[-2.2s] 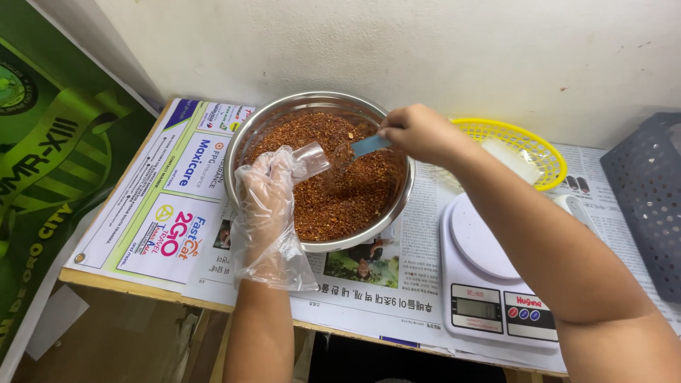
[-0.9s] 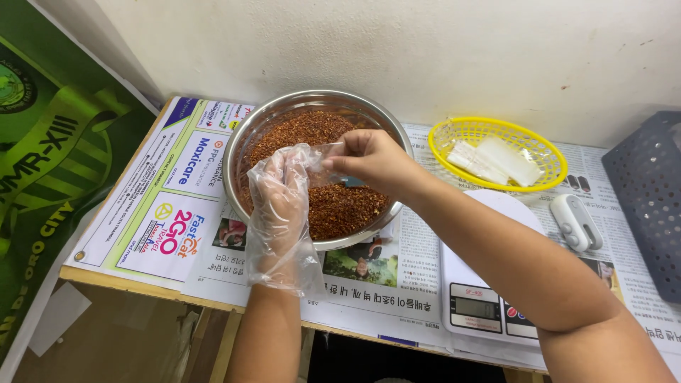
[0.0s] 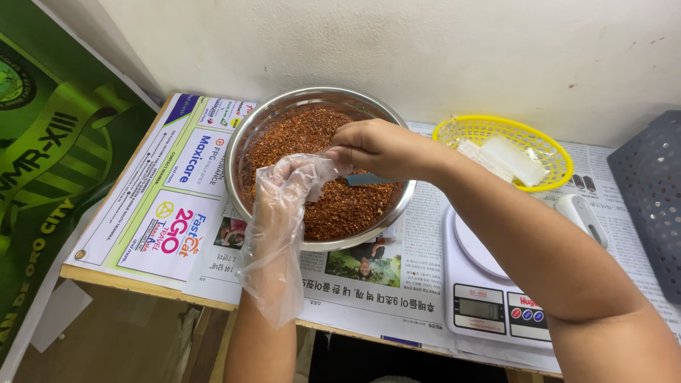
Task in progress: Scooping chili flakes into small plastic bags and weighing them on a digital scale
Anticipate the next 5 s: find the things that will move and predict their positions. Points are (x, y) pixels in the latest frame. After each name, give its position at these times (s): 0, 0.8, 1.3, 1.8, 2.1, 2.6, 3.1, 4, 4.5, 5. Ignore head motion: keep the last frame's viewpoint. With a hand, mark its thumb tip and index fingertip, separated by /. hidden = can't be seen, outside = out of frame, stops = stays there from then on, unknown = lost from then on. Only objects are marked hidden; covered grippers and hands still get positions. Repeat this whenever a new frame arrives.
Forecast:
blue measuring spoon: (365, 179) (338, 167) (350, 166) (371, 124) (370, 135) (360, 136) (343, 132) (357, 167) stops
small clear plastic bag: (322, 166) (290, 149) (298, 151) (317, 156) (316, 155) (328, 152) (332, 157) (319, 135) (341, 139) (343, 164)
left hand: (313, 165)/(317, 166) (277, 161)/(289, 164) (285, 159)/(290, 161) (298, 160)/(300, 177) (291, 167)/(293, 183) (319, 164)/(328, 167) (317, 156)/(332, 145) (304, 144)/(324, 137) (343, 162)/(323, 140) (333, 170)/(354, 168)
right hand: (328, 150)/(340, 166) (357, 158)/(345, 159) (358, 162)/(349, 156) (392, 122)/(379, 114) (387, 134)/(375, 123) (374, 138)/(363, 126) (361, 126)/(358, 124) (355, 146)/(354, 127) (359, 134)/(357, 131) (348, 160)/(347, 158)

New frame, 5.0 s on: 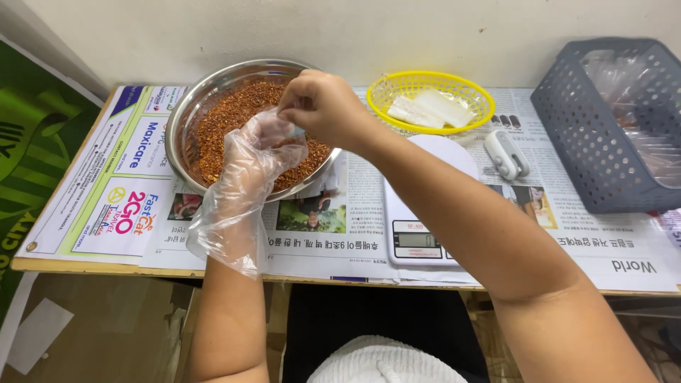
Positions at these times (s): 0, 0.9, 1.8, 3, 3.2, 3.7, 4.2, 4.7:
small clear plastic bag: (283, 122) (434, 67) (438, 172) (438, 172) (438, 175) (383, 99) (279, 90) (263, 124)
left hand: (269, 125)/(290, 122) (244, 112)/(243, 113) (248, 115)/(220, 84) (299, 133)/(252, 70) (336, 141)/(295, 81) (387, 123)/(372, 85) (279, 115)/(271, 99) (262, 126)/(253, 113)
right hand: (284, 116)/(282, 113) (448, 40)/(451, 38) (469, 146)/(479, 126) (450, 158)/(459, 148) (457, 150)/(462, 149) (385, 81)/(393, 77) (295, 79)/(302, 76) (298, 127)/(295, 120)

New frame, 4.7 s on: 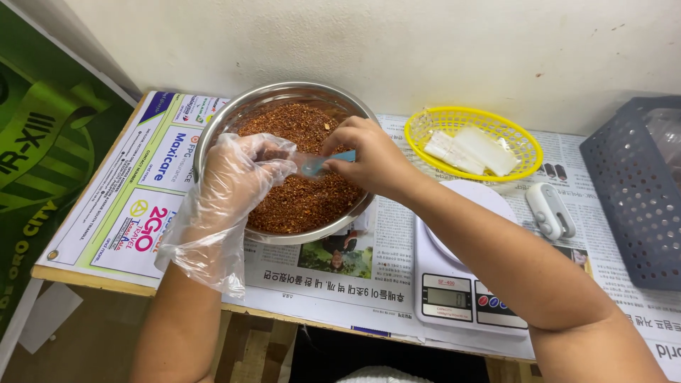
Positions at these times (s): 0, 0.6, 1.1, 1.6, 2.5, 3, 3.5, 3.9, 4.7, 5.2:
blue measuring spoon: (330, 161) (326, 162) (329, 159) (350, 156) stops
small clear plastic bag: (293, 161) (293, 162) (293, 162) (322, 132) (508, 172) (474, 219) stops
left hand: (291, 164)/(283, 149) (298, 168)/(290, 150) (306, 168)/(295, 153) (315, 157)/(310, 145) (400, 174)/(403, 158) (312, 160)/(289, 128) (335, 179)/(307, 120) (320, 170)/(291, 126) (382, 211)/(348, 130) (396, 194)/(366, 122)
right hand: (327, 162)/(325, 155) (325, 176)/(325, 165) (324, 165)/(322, 139) (376, 150)/(381, 114) (508, 173)/(510, 152) (488, 201)/(498, 169) (508, 191)/(520, 168) (507, 195)/(519, 172) (479, 203)/(492, 195) (498, 191)/(503, 192)

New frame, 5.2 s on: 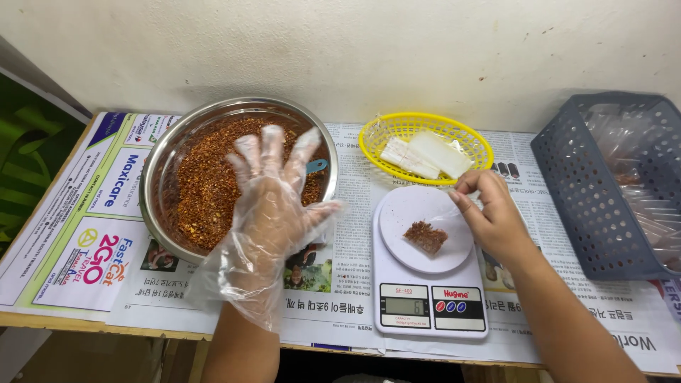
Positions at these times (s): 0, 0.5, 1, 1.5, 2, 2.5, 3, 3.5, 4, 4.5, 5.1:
blue measuring spoon: (314, 166) (314, 166) (314, 166) (281, 181) (282, 178) stops
small clear plastic bag: (434, 229) (292, 159) (248, 170) (250, 185) (245, 185) (240, 161) (278, 152) (309, 158) (440, 196) (424, 226) (430, 224)
left hand: (345, 208)/(311, 137) (325, 191)/(318, 160) (249, 190)/(243, 169) (243, 196)/(245, 175) (240, 195)/(237, 172) (234, 189)/(229, 165) (291, 187)/(302, 154) (329, 186)/(327, 166) (258, 174)/(227, 163) (249, 177)/(195, 133) (262, 176)/(201, 135)
right hand: (453, 196)/(458, 197) (297, 133)/(313, 126) (279, 163)/(277, 158) (288, 189)/(288, 186) (283, 181)/(284, 177) (254, 141)/(253, 140) (241, 136)/(253, 128) (313, 154)/(326, 146) (448, 192)/(455, 186) (437, 208)/(444, 209) (458, 199)/(469, 182)

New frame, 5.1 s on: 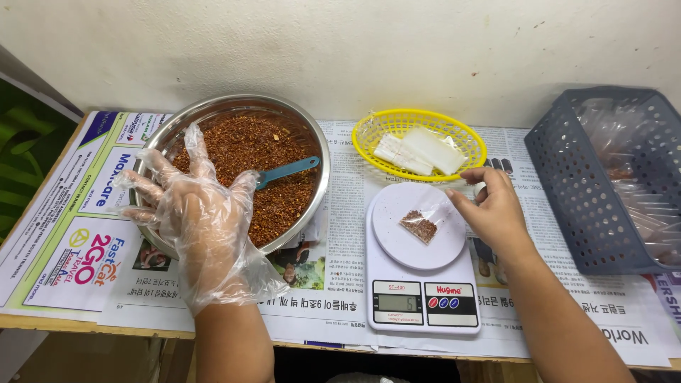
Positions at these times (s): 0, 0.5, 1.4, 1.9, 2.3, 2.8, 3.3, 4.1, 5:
small clear plastic bag: (424, 219) (424, 219) (421, 227) (451, 241) (525, 237) (615, 147) (596, 126) hidden hidden
left hand: (253, 171)/(191, 130) (269, 173)/(182, 122) (400, 242)/(379, 160) (465, 251)/(460, 236) (491, 249)/(482, 231) (395, 194)/(394, 174) (406, 199)/(408, 177) (365, 174)/(367, 167) (206, 190)/(171, 163)
right hand: (452, 193)/(463, 176) (451, 193)/(462, 176) (445, 197)/(450, 193) (474, 249)/(479, 235) (557, 237)/(558, 226) (628, 140)/(626, 134) (587, 148)/(585, 126) (636, 101)/(642, 86) (425, 152)/(430, 153)

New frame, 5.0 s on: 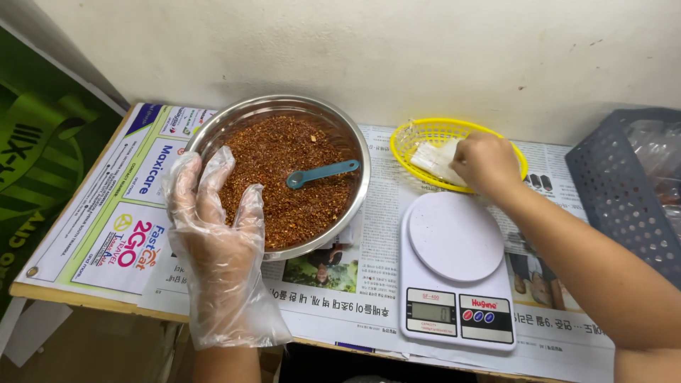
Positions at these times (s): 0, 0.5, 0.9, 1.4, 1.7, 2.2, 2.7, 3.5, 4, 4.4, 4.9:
blue measuring spoon: (321, 172) (321, 172) (321, 172) (321, 172) (321, 172) (302, 164) (296, 156) (286, 141) (295, 148) (250, 131) (283, 169)
small clear plastic bag: hidden (371, 147) (333, 163) (288, 164) (261, 167) (216, 168) (223, 170) (223, 170) (219, 168) (220, 172) (218, 176)
left hand: (256, 188)/(227, 160) (374, 183)/(343, 137) (335, 191)/(323, 156) (281, 171)/(286, 155) (254, 166)/(257, 165) (209, 167)/(209, 166) (214, 173)/(212, 169) (214, 169)/(208, 163) (210, 170)/(205, 164) (207, 167)/(198, 165) (208, 172)/(198, 167)
right hand: (455, 163)/(461, 165) (382, 145)/(387, 141) (344, 158)/(348, 161) (296, 149)/(301, 153) (280, 150)/(287, 162) (328, 159)/(319, 152) (346, 195)/(340, 195) (308, 134)/(304, 134) (309, 136)/(302, 139) (265, 126)/(263, 126) (295, 151)/(296, 155)

